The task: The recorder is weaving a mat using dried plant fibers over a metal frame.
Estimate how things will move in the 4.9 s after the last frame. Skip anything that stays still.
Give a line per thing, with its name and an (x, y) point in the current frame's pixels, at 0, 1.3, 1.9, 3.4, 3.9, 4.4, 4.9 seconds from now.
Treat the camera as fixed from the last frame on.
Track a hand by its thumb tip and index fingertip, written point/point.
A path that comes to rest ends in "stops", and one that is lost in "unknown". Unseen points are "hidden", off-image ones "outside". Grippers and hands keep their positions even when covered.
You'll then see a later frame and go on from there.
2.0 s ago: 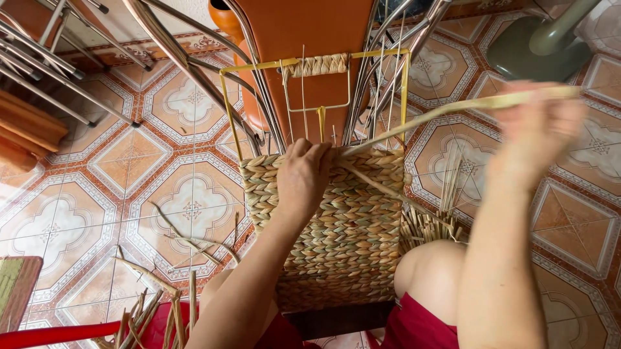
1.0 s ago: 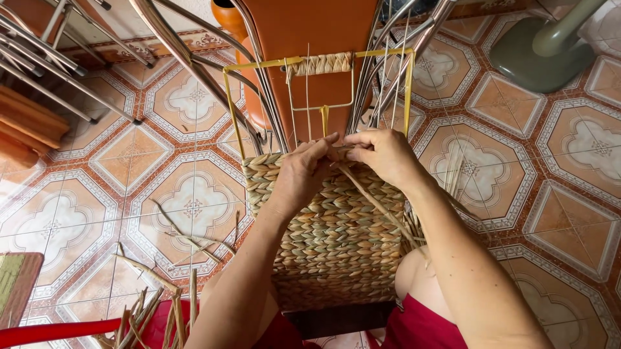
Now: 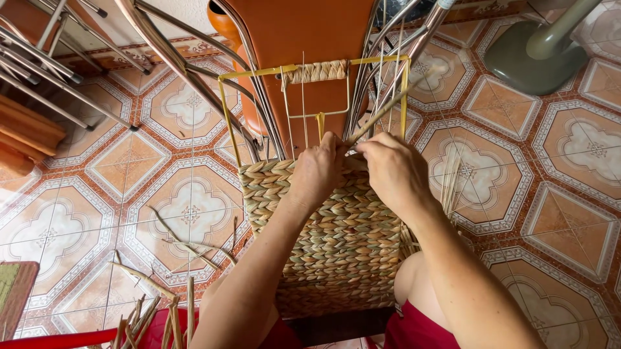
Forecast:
long pale fiber strand: (356, 164) (374, 193) (387, 146) (373, 147) (376, 157) (400, 182) (387, 197)
tan-green fiber strand: (383, 110) (367, 149) (370, 158) (386, 200) (373, 176) (406, 109) (384, 147)
left hand: (342, 147)/(334, 151) (346, 137)/(341, 135) (362, 155)/(351, 150) (367, 147)/(362, 148) (360, 137)/(356, 135) (366, 142)/(357, 144) (368, 145)/(366, 147)
right hand: (364, 151)/(363, 147) (373, 162)/(388, 156) (380, 154)/(377, 147) (378, 160)/(380, 145) (378, 180)/(389, 177) (395, 142)/(393, 139) (392, 150)/(393, 139)

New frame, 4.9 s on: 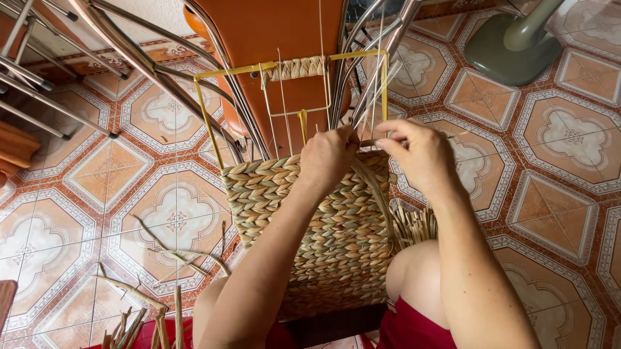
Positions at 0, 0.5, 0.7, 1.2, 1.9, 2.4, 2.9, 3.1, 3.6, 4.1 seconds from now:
long pale fiber strand: (376, 194) (378, 185) (380, 184) (387, 136) (409, 103) (445, 100) (384, 142) (385, 142) (379, 147) (403, 163)
tan-green fiber strand: (371, 143) (378, 149) (373, 144) (392, 148) (396, 171) (400, 175) (402, 170) (404, 169) (388, 143) (374, 119)
left hand: (354, 142)/(352, 144) (346, 129)/(343, 128) (349, 133)/(348, 118) (365, 142)/(356, 145) (361, 135)/(360, 134) (368, 139)/(367, 142) (370, 132)/(368, 135) (368, 126)/(359, 123) (369, 132)/(365, 133) (372, 126)/(363, 132)
right hand: (377, 146)/(378, 135) (392, 155)/(405, 158) (380, 156)/(389, 157) (400, 134)/(403, 128) (414, 123)/(403, 127) (410, 132)/(405, 114) (400, 145)/(404, 148) (403, 145)/(410, 146) (390, 148)/(395, 146) (403, 116)/(394, 113)

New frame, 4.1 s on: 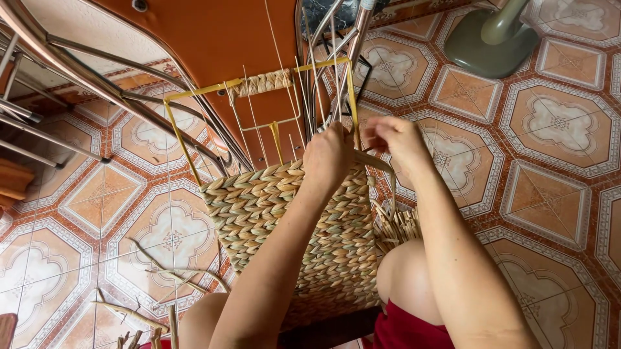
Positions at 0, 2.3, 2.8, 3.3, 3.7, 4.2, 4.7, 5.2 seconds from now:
tan-green fiber strand: (351, 126) (384, 122) (384, 123) (385, 122) (388, 122) (379, 127) stops
golden-brown fiber strand: hidden hidden hidden hidden (208, 224) (358, 164) (403, 63) (417, 104)
right hand: (378, 122)/(369, 120) (379, 128)/(376, 125) (378, 128)/(376, 126) (380, 127)/(378, 125) (383, 125)/(381, 126) (403, 112)/(400, 111) (421, 114)/(420, 107) (404, 124)/(400, 100)

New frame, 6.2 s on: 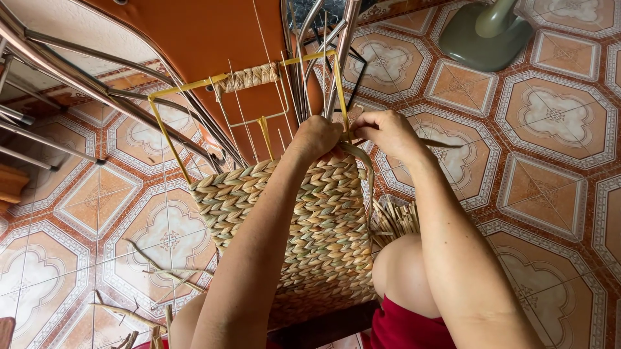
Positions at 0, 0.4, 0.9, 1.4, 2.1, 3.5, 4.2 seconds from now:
long pale fiber strand: (369, 166) (369, 166) (366, 180) (429, 136) (360, 144) (327, 206) (370, 89)
golden-brown fiber strand: (427, 142) (434, 138) (360, 158) (311, 128) (363, 98) (316, 103) (340, 214)
left hand: (342, 134)/(339, 146) (344, 136)/(343, 131) (346, 137)/(345, 136) (346, 130)/(346, 135) (338, 119)/(327, 117) (333, 142)/(333, 130) (308, 150)/(311, 144)
right hand: (359, 131)/(352, 129) (359, 134)/(363, 127) (372, 134)/(370, 136) (359, 138)/(356, 133) (352, 136)/(346, 131) (343, 133)/(340, 122) (333, 144)/(329, 136)

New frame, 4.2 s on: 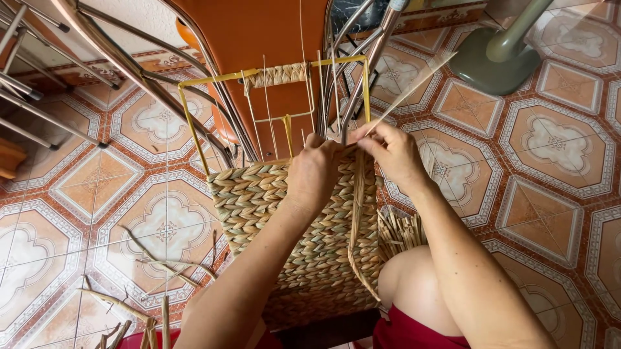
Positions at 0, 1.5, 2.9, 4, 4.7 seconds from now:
long pale fiber strand: (403, 97) (375, 155) hidden (347, 99) (333, 147)
golden-brown fiber strand: (356, 218) (326, 143) (315, 114) (333, 158) (289, 111)
left hand: (330, 151)/(334, 146) (352, 151)/(350, 139) (330, 138)/(324, 133) (326, 177)/(323, 148) (320, 142)/(314, 139)
right hand: (357, 147)/(353, 139) (352, 136)/(347, 139) (340, 135)/(337, 133) (337, 138)/(338, 133) (331, 135)/(327, 139)

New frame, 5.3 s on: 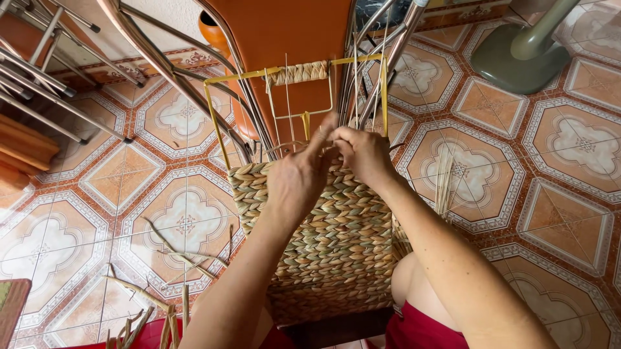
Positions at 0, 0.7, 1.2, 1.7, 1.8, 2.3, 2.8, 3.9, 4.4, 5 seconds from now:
long pale fiber strand: (296, 144) (330, 156) (312, 155) (324, 120) (314, 122) (300, 144) (306, 155) (297, 159) stops
golden-brown fiber strand: (330, 148) (326, 142) (301, 141) (319, 150) (317, 151) (307, 159) (309, 163) (286, 175) stops
left hand: (340, 153)/(330, 132) (331, 168)/(309, 145) (299, 149)/(296, 141) (319, 138)/(319, 136) (324, 143)/(324, 143) (287, 150)/(279, 143) (293, 160)/(286, 162) unknown
right hand: (339, 135)/(337, 144) (334, 136)/(334, 137) (320, 147)/(320, 142) (334, 136)/(333, 131) (332, 137)/(329, 134) (319, 147)/(317, 139) (325, 138)/(326, 139) (330, 145)/(321, 130) stops

